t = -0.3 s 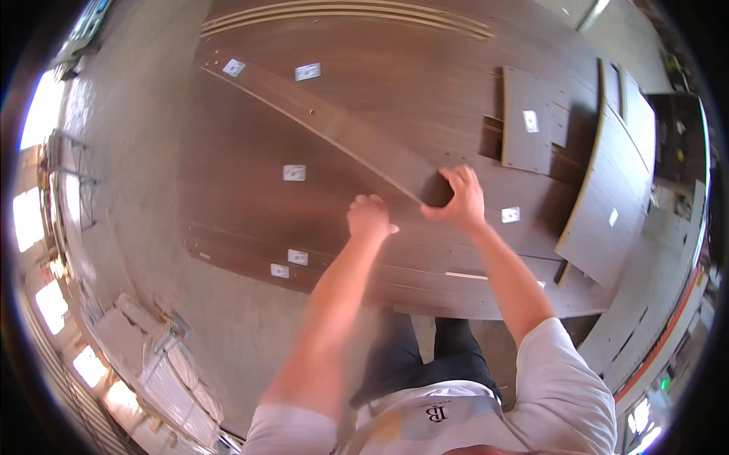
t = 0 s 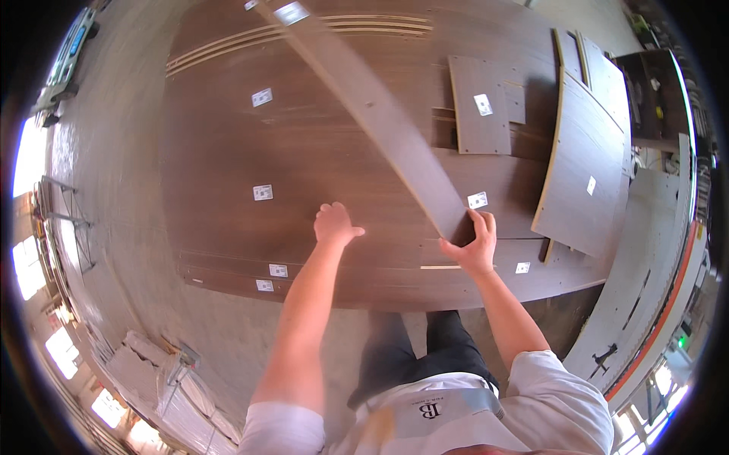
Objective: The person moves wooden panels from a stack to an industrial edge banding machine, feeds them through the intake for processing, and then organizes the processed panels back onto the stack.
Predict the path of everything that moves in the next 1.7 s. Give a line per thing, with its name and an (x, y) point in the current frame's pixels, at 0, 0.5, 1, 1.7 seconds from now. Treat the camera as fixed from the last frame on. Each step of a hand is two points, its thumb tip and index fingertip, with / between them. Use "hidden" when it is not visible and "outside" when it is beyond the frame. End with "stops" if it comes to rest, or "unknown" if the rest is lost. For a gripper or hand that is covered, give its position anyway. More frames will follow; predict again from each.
long narrow brown wooden panel: (374, 116) (524, 123) (541, 104) (541, 104)
left hand: (362, 233)/(337, 213) (356, 231)/(332, 215) (357, 173)/(343, 144) (363, 177)/(351, 150)
right hand: (446, 240)/(470, 210) (502, 205)/(529, 203) (470, 144)/(475, 137) (429, 24)/(434, 33)

